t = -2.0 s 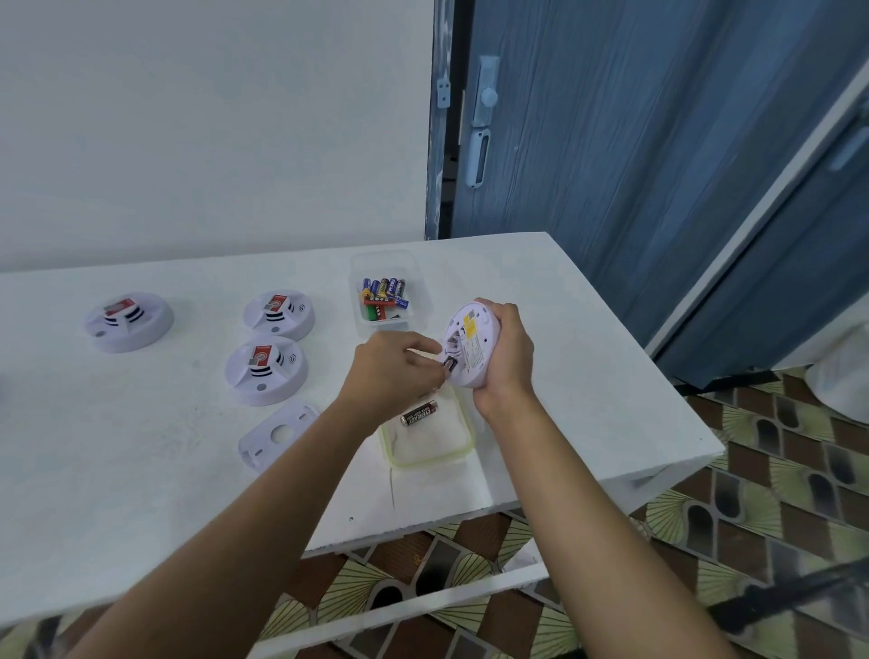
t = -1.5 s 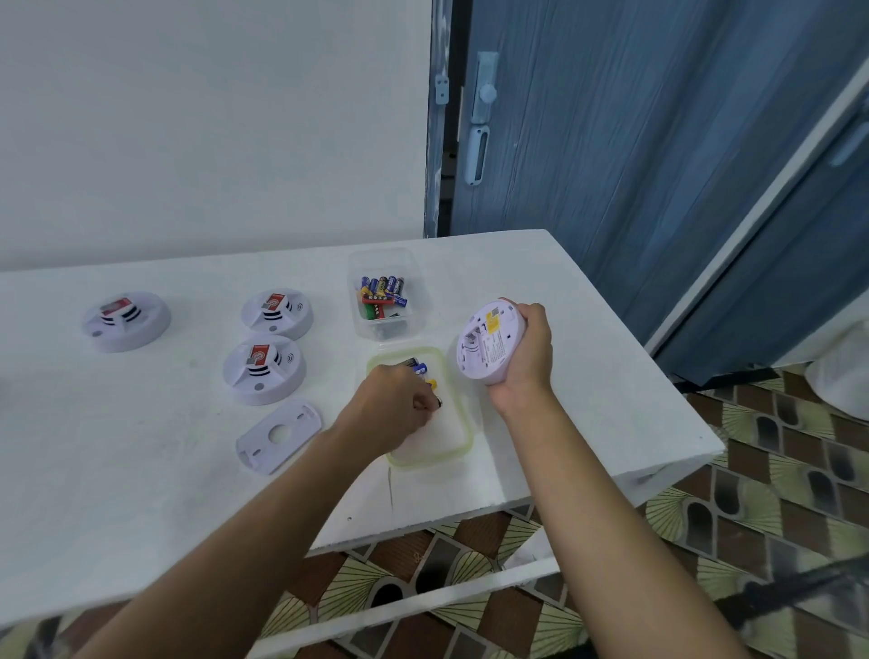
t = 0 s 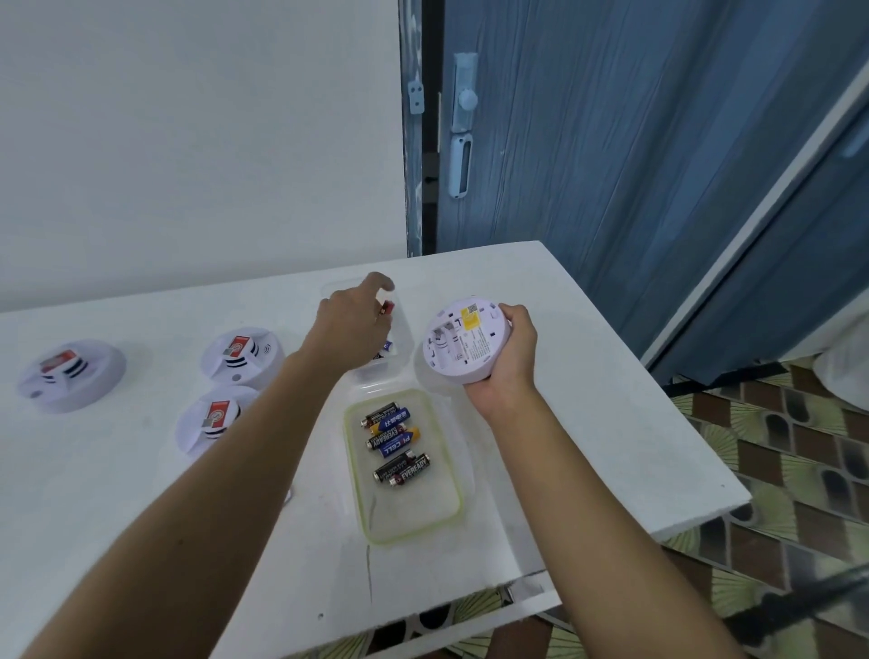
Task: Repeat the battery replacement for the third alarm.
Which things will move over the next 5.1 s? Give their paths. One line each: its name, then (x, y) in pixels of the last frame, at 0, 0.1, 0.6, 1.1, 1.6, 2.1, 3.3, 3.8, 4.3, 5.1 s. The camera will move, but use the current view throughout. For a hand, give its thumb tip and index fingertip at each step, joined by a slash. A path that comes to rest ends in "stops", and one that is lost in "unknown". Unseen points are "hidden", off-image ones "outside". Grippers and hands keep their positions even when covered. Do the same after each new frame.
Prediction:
white round smoke alarm: (466, 340) (463, 340) (462, 346) (456, 356) (463, 355) (459, 344) (454, 344) (451, 354) (443, 354) (407, 362)
red AA battery: (387, 307) (393, 302) (433, 335) (437, 370) (446, 368) (446, 349) (440, 346) (433, 357) (423, 357) (390, 368)
red AA battery: hidden hidden hidden hidden hidden hidden (391, 313) (401, 350) (408, 376) (376, 375)
left hand: (383, 308)/(389, 295) (389, 309)/(397, 296) (432, 325)/(419, 321) (438, 352)/(425, 346) (440, 351)/(440, 355) (402, 317)/(410, 341) (393, 324)/(391, 302) (417, 354)/(401, 336) (415, 392)/(419, 378) (388, 395)/(349, 395)
right hand: (488, 308)/(468, 311) (487, 308)/(464, 306) (486, 314)/(448, 303) (478, 322)/(443, 317) (481, 320)/(446, 318) (479, 310)/(457, 310) (476, 312)/(456, 315) (469, 321)/(441, 319) (464, 320)/(440, 329) (433, 323)/(395, 323)

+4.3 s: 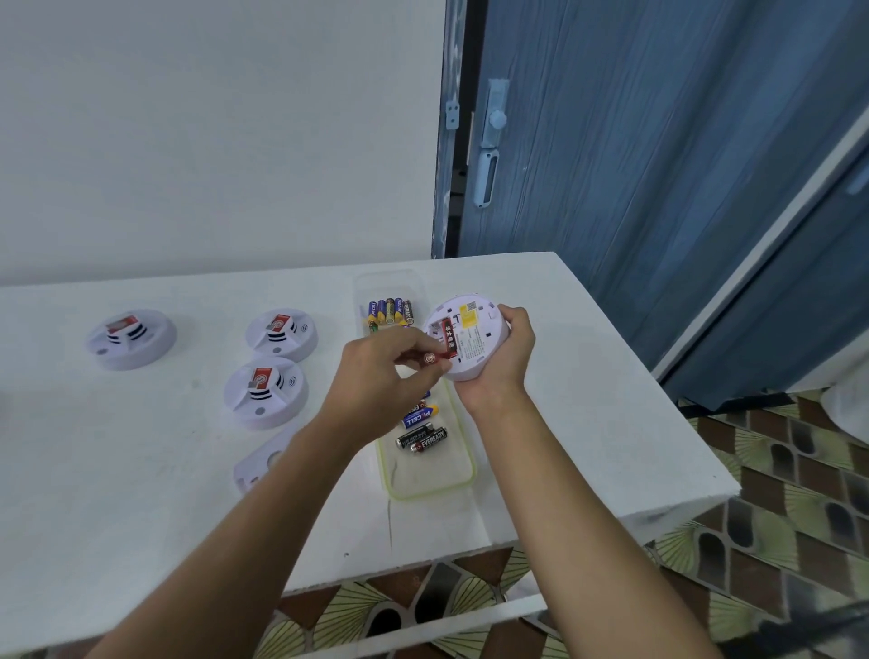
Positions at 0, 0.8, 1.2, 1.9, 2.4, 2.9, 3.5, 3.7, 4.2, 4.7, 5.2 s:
white round smoke alarm: (466, 336) (435, 339) (410, 359) (360, 377) (344, 377) (344, 374) (339, 369) (340, 370) (344, 376) (354, 372) (314, 354)
white mounting plate: (263, 462) (263, 462) (263, 462) (266, 455) (255, 390) (286, 390) (280, 387) (281, 386) (291, 391) (326, 370) hidden
red AA battery: (448, 337) (420, 343) (395, 365) (346, 385) hidden hidden hidden hidden hidden hidden hidden
red AA battery: (437, 348) (408, 347) (385, 370) (335, 390) hidden hidden hidden hidden hidden hidden hidden
left hand: (442, 362)/(447, 350) (419, 363)/(384, 362) (348, 403)/(345, 397) (295, 473)/(279, 427) (320, 395)/(294, 342) (340, 394)/(326, 345) (333, 395)/(322, 347) (335, 393)/(324, 342) (341, 402)/(329, 356) (307, 422)/(311, 359) (282, 362)/(294, 351)
right hand: (487, 308)/(465, 313) (460, 307)/(428, 304) (431, 326)/(401, 328) (385, 341)/(355, 344) (358, 336)/(326, 345) (354, 331)/(320, 342) (345, 324)/(318, 338) (349, 325)/(320, 344) (351, 335)/(312, 354) (358, 347)/(326, 346) (353, 321)/(321, 334)

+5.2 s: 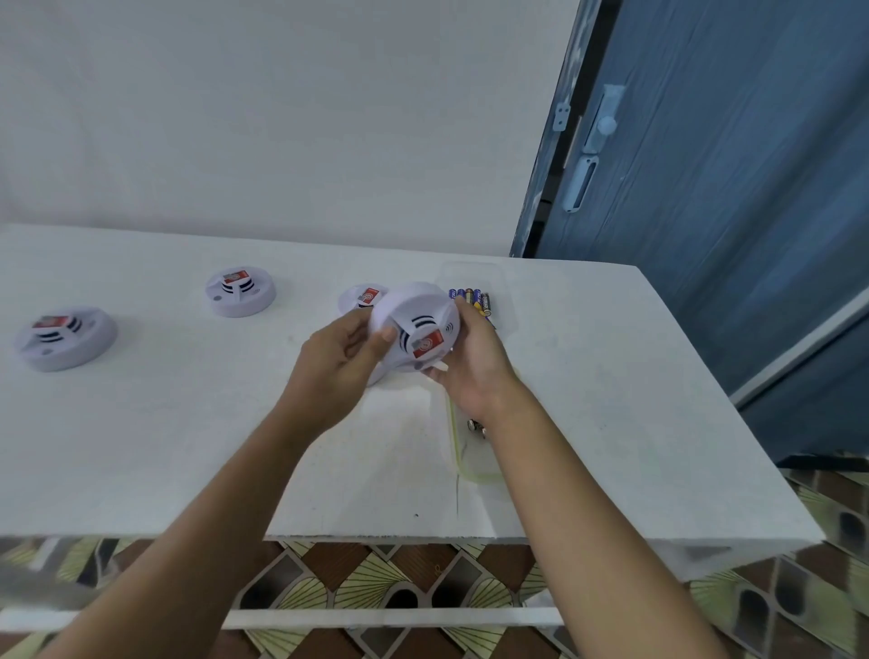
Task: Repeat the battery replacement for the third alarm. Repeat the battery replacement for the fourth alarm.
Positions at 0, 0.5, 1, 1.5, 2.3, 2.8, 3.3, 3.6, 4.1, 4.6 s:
white round smoke alarm: (414, 326) (404, 327) (406, 324) (406, 325) (402, 322) (328, 322) (272, 334) (284, 345) (277, 354) (277, 354)
left hand: (391, 328)/(400, 320) (373, 305)/(372, 313) (403, 354)/(383, 301) (405, 350)/(383, 301) (400, 351)/(380, 300) (303, 320)/(303, 308) (253, 336)/(249, 323) (266, 344)/(263, 342) (194, 333)/(191, 325) (209, 339)/(186, 312)
right hand: (450, 302)/(419, 309) (436, 307)/(426, 318) (438, 309)/(434, 314) (439, 308)/(435, 312) (435, 307)/(430, 312) (358, 313)/(352, 303) (304, 318)/(300, 312) (311, 329)/(313, 337) (272, 322)/(266, 299) (223, 309)/(231, 257)

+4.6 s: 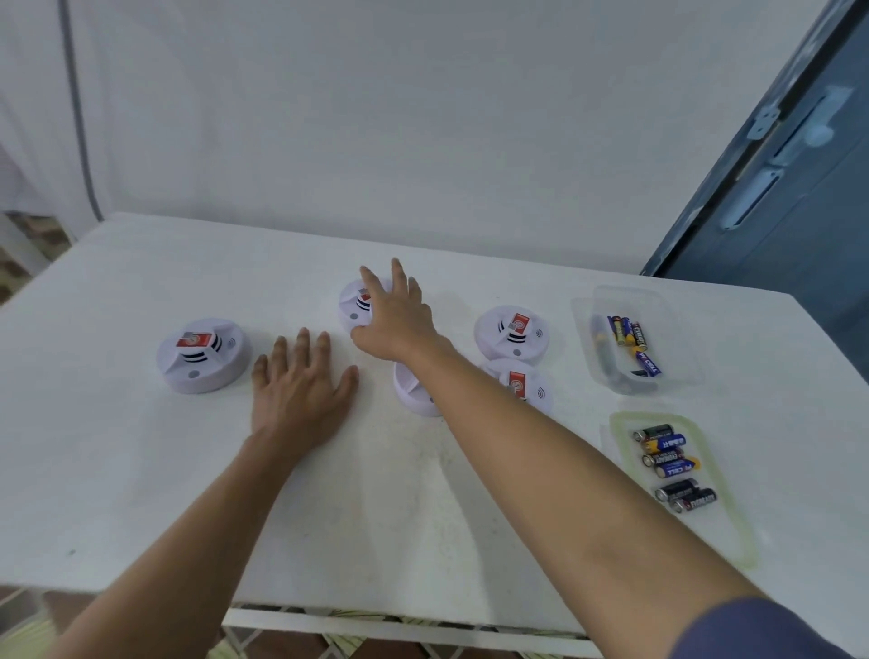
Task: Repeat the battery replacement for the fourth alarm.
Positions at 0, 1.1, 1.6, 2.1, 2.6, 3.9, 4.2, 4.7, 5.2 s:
white round smoke alarm: (367, 304) (419, 324) (458, 351) (504, 356) (570, 365) (681, 429) (698, 437) (713, 442) (736, 439)
white mounting plate: hidden (409, 313) (439, 338) (470, 341) (407, 369) (465, 453) stops
black AA battery: hidden hidden hidden hidden (634, 365) (790, 446) (820, 459) (843, 461) outside
black AA battery: hidden hidden hidden hidden (577, 353) (696, 421) (711, 429) (750, 433) (789, 437)
left hand: (351, 365)/(320, 330) (360, 331)/(359, 303) (468, 372)/(436, 314) (507, 372)/(473, 336) (562, 389)/(527, 358) (732, 444)/(698, 399) (737, 435)/(703, 401) (767, 442)/(715, 407) (770, 416)/(728, 403)
right hand: (362, 330)/(367, 270) (441, 303)/(406, 297) (490, 317)/(441, 318) (523, 338)/(492, 307) (618, 348)/(583, 321) (746, 425)/(696, 382) (762, 434)/(716, 389) (776, 432)/(730, 391) (798, 430)/(758, 393)

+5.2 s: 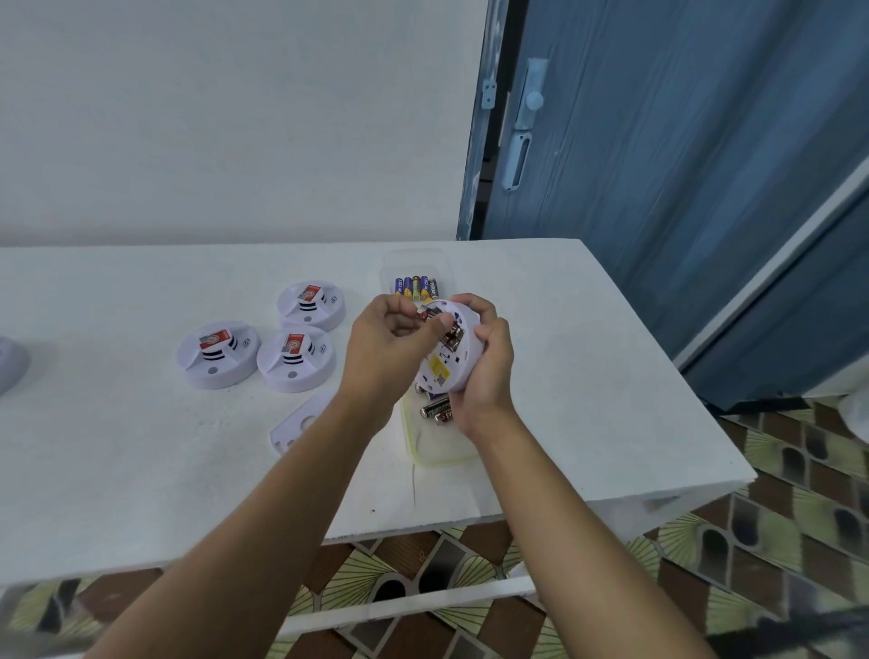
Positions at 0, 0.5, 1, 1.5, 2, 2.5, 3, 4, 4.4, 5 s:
white round smoke alarm: (448, 347) (511, 344) (518, 349) (490, 355) (486, 356) (485, 366) (493, 355) (511, 353) (506, 335) (513, 301)
black AA battery: (439, 322) (440, 359) (448, 419) stops
black AA battery: (480, 335) (510, 333) (518, 337) (485, 341) (480, 343) (486, 342) (492, 342) (461, 419) (453, 427) (453, 427)
left hand: (447, 318)/(418, 315) (443, 374)/(452, 361) (451, 428)/(456, 418) (493, 351)/(476, 321) (489, 353)/(470, 336) (469, 328)/(447, 358) (493, 349)/(500, 332) (477, 434)/(451, 414) (471, 353)/(450, 365) (418, 296)/(444, 304)
right hand: (471, 325)/(448, 303) (538, 332)/(522, 307) (550, 335)/(529, 313) (518, 340)/(497, 312) (510, 335)/(487, 314) (505, 338)/(483, 321) (518, 334)/(496, 315) (543, 338)/(519, 318) (538, 323)/(514, 300) (544, 290)/(523, 272)

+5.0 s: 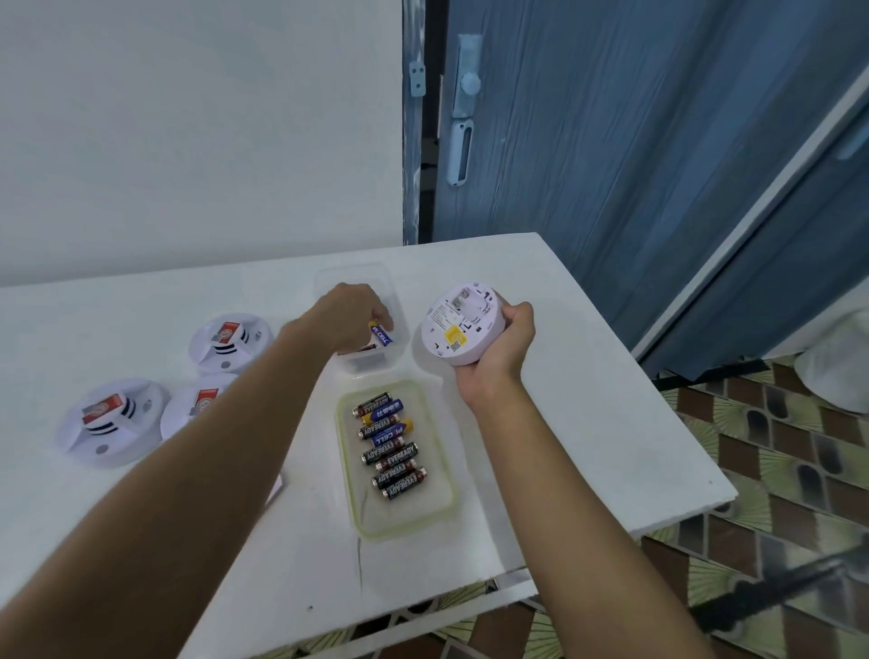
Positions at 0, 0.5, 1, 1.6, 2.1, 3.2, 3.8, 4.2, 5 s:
white round smoke alarm: (463, 323) (457, 321) (453, 333) (448, 345) (442, 360) (470, 340) (469, 334) (469, 338) (438, 355)
blue and yellow AA battery: (380, 333) (387, 308) (430, 290) (431, 325) (439, 342) (481, 318) (479, 312) (479, 316) (444, 332)
left hand: (356, 323)/(389, 327) (381, 309)/(382, 300) (431, 282)/(416, 286) (442, 331)/(438, 317) (441, 323)/(424, 327) (360, 310)/(377, 299) (364, 329)/(362, 318) (361, 301)/(367, 316) (412, 335)/(425, 335)
right hand: (497, 308)/(471, 290) (493, 305)/(466, 289) (487, 320)/(459, 291) (483, 332)/(456, 299) (472, 347)/(446, 317) (505, 325)/(475, 304) (502, 318)/(474, 297) (502, 322)/(473, 301) (466, 342)/(440, 313)

